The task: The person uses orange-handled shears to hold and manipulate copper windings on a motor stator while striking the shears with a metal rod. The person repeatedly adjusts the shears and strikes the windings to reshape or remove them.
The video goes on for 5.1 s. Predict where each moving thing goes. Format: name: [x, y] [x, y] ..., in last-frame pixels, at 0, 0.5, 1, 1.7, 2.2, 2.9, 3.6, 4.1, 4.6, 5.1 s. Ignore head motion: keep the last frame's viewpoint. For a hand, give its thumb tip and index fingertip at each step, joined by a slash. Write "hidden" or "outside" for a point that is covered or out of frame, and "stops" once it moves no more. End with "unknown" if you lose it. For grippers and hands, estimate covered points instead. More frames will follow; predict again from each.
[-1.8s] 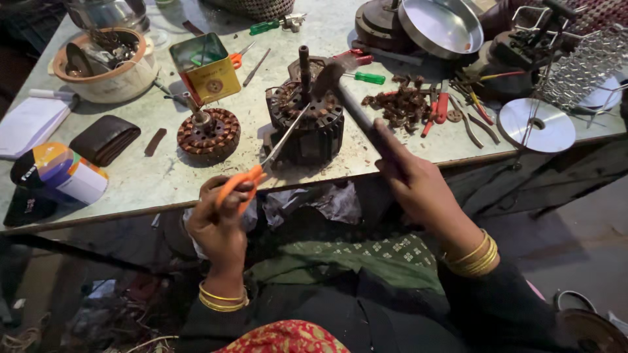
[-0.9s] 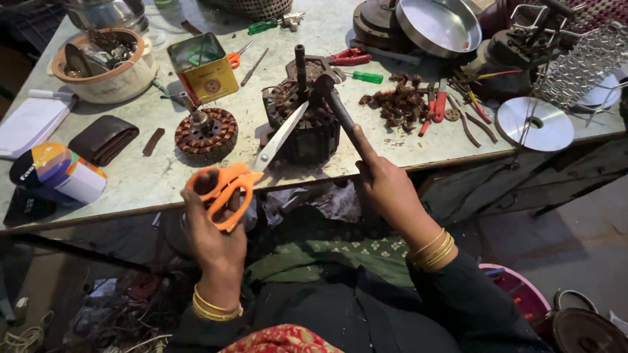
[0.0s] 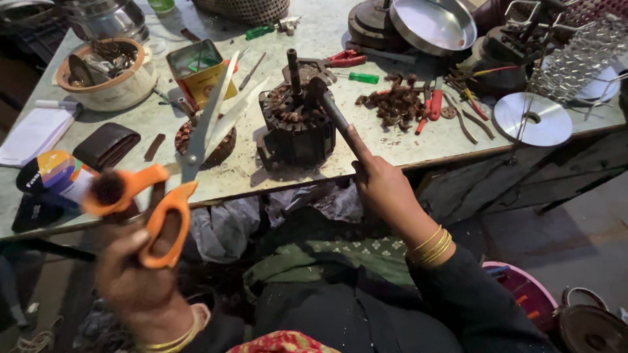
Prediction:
orange-handled shears: [185, 172] [275, 187] [302, 180] [272, 173] [293, 178] [265, 173] [281, 186] [278, 178] [274, 177] [275, 182]
metal claw hammer: [341, 126] [341, 123] [343, 119] [338, 124] [339, 132] [336, 137] [329, 144] [341, 139] [365, 153] [304, 191]
left hand: [146, 240]/[119, 180] [261, 253]/[280, 215] [304, 245]/[328, 213] [264, 221]/[241, 188] [301, 218]/[281, 186] [250, 206]/[227, 188] [291, 233]/[249, 204] [270, 231]/[241, 202] [269, 233]/[242, 208] [273, 231]/[245, 199]
right hand: [355, 171]/[353, 126] [354, 166]/[351, 120] [360, 163]/[355, 117] [340, 161]/[348, 119] [340, 170]/[351, 128] [329, 186]/[350, 136] [319, 198]/[342, 146] [333, 189]/[339, 163] [335, 202]/[340, 185] [308, 241]/[296, 208]

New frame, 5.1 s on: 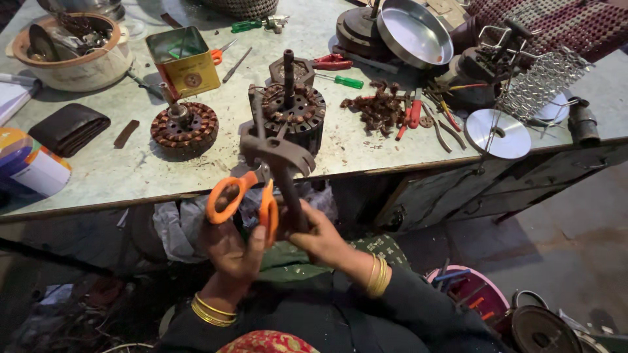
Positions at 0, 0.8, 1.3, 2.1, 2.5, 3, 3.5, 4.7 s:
orange-handled shears: [262, 176] [243, 172] [249, 175] [251, 169] [247, 173] [249, 173] [250, 171] [221, 170]
metal claw hammer: [287, 188] [322, 170] [321, 154] [413, 72] [363, 86] [374, 84] [426, 87] [337, 121]
left hand: [258, 227]/[230, 193] [209, 215]/[213, 198] [205, 234]/[224, 210] [199, 234]/[225, 214] [191, 233]/[217, 211] [192, 232]/[218, 214] [193, 228]/[214, 209] [131, 194]/[162, 188]
right hand: [289, 238]/[279, 204] [317, 211]/[319, 188] [328, 190]/[333, 153] [388, 138]/[422, 84] [367, 142]/[377, 91] [372, 139]/[387, 83] [359, 147]/[361, 98] [345, 159]/[346, 119]

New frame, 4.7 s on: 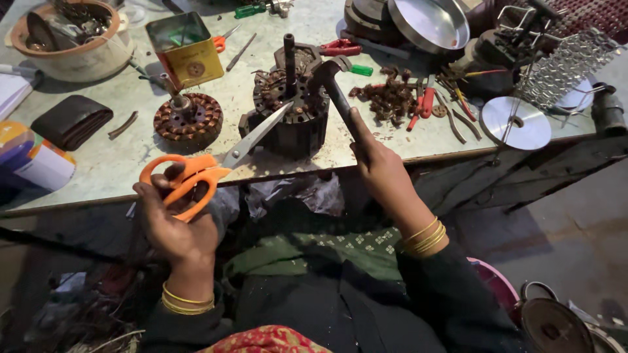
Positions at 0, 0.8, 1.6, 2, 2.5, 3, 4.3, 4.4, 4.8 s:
orange-handled shears: [225, 164] [240, 167] [258, 168] [252, 161] [241, 158] [232, 162] [245, 159] [246, 163] [261, 166]
metal claw hammer: [345, 113] [342, 115] [345, 115] [400, 86] [324, 122] [327, 115] [331, 109] stops
left hand: [132, 189]/[164, 183] [207, 204]/[205, 201] [255, 216]/[241, 206] [240, 210]/[233, 197] [208, 200]/[209, 182] [185, 194]/[195, 191] [224, 199]/[223, 187] [222, 199]/[221, 186] [254, 220]/[256, 198]
right hand: [353, 152]/[355, 111] [348, 153]/[351, 112] [352, 156]/[359, 105] [375, 144]/[386, 88] [345, 146]/[343, 98] [351, 157]/[342, 109] [340, 144]/[339, 101] [339, 143]/[338, 100] [335, 145]/[335, 102]

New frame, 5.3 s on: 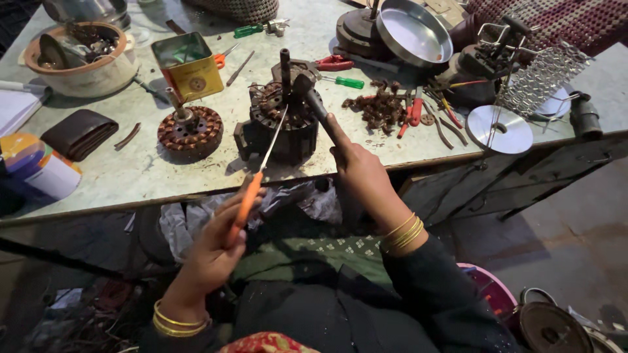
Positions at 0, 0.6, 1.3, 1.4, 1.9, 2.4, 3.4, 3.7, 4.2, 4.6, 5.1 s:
orange-handled shears: [261, 172] [265, 179] [258, 169] [256, 168] [253, 169] [250, 166] [230, 164] [228, 166] [223, 170] [224, 167] [246, 162]
metal claw hammer: [325, 120] [327, 122] [326, 124] [326, 125] [425, 94] [386, 94] [313, 126] [332, 100] [319, 113] stops
left hand: [245, 234]/[257, 205] [233, 253]/[271, 231] [247, 219]/[245, 210] [235, 213]/[238, 214] [228, 216]/[237, 213] [227, 212]/[233, 208] [182, 211]/[202, 200] [189, 199]/[191, 190] [154, 195]/[173, 192] [157, 195]/[175, 181] [245, 215]/[247, 191]
right hand: [333, 156]/[331, 115] [335, 157]/[333, 116] [332, 159]/[333, 118] [332, 159]/[334, 120] [376, 157]/[404, 110] [363, 160]/[372, 101] [337, 162]/[321, 117] [346, 138]/[343, 95] [327, 147]/[326, 106] stops

